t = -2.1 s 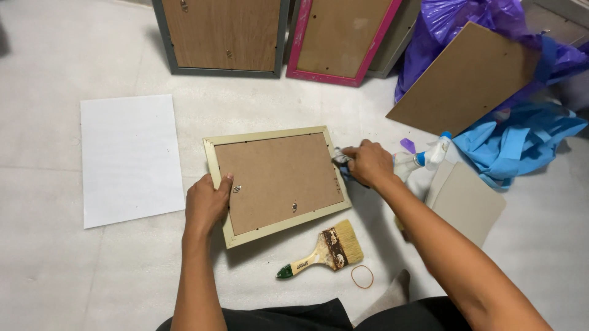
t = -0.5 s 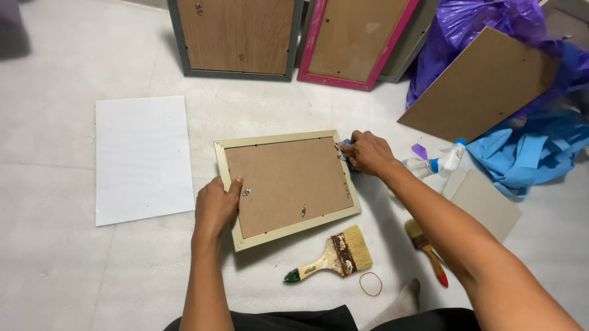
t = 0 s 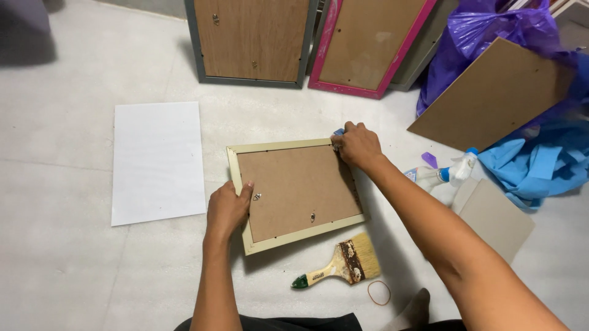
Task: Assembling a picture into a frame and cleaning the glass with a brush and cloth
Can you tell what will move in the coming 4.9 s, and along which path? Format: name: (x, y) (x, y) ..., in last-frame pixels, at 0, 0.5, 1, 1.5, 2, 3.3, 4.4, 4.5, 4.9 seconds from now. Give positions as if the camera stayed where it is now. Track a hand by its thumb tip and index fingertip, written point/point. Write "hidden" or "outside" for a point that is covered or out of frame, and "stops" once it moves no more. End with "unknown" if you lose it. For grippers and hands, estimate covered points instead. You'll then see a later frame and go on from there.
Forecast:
lime green picture frame: (296, 194) (293, 193) (298, 188) (306, 192) (302, 192) (308, 183) stops
blue and white cleaning cloth: (339, 138) (285, 153) (248, 176) (309, 247) (419, 230) (416, 240) stops
wide paintbrush with green-tipped handle: (344, 262) (344, 262) (344, 262) (344, 262) (344, 262) (287, 202) (312, 158) (278, 163) (380, 149)
left hand: (251, 186)/(243, 200) (248, 185)/(240, 200) (250, 186)/(244, 197) (261, 184)/(253, 200) (258, 179)/(248, 193) (256, 202)/(242, 187) (256, 203)/(245, 192) stops
right hand: (343, 144)/(334, 141) (292, 156)/(292, 154) (253, 165)/(249, 163) (317, 243)/(301, 223) (371, 224)/(374, 212) (304, 200)/(305, 194) (327, 147)/(329, 145) (294, 151)/(295, 147) (385, 143)/(387, 141)

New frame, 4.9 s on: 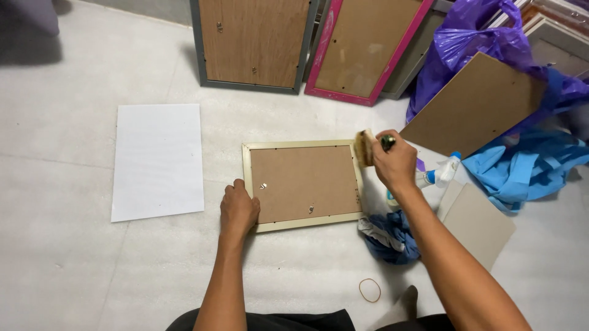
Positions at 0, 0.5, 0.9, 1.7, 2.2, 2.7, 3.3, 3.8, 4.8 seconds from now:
lime green picture frame: (303, 184) (304, 182) (304, 180) (302, 179) (317, 173) (328, 208) (321, 210) (300, 194) (302, 188)
wide paintbrush with green-tipped handle: (370, 147) (382, 230) (369, 262) (407, 250) stops
left hand: (254, 201)/(243, 189) (253, 200)/(242, 186) (254, 196)/(243, 185) (252, 182)/(241, 187) (252, 176)/(241, 178) (260, 191)/(256, 190) (237, 180)/(247, 175) (203, 166)/(228, 170) (229, 211)/(243, 183)
right hand: (375, 143)/(377, 141) (319, 233)/(323, 227) (299, 262)/(309, 248) (358, 191)/(357, 192) (402, 179)/(383, 161) (395, 238)/(386, 221) (386, 240)/(365, 233) (391, 226)/(368, 207) (375, 173)/(367, 178)

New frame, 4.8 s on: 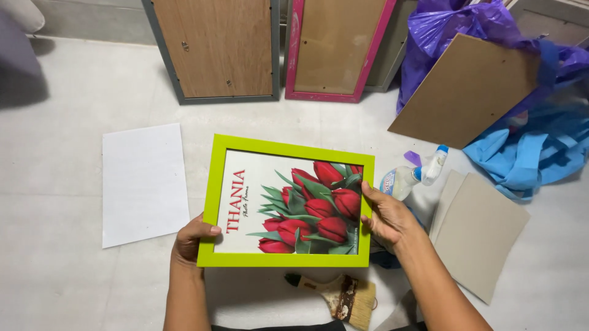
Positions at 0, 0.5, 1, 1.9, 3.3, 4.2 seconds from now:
lime green picture frame: (288, 205) (261, 180) (247, 173) (261, 183) (336, 224) (307, 206)
blue and white cleaning cloth: (387, 256) (387, 256) (387, 256) (294, 230) (329, 205) (372, 187)
left hand: (213, 237)/(228, 205) (147, 209)/(217, 175) (241, 209)/(235, 190) (266, 219)/(264, 207) (309, 251)/(323, 235) (279, 237)/(287, 214)
right hand: (365, 182)/(358, 188) (339, 195)/(332, 196) (317, 210)/(326, 204) (321, 240)/(310, 224) (308, 219)/(304, 191) (373, 185)/(372, 169)

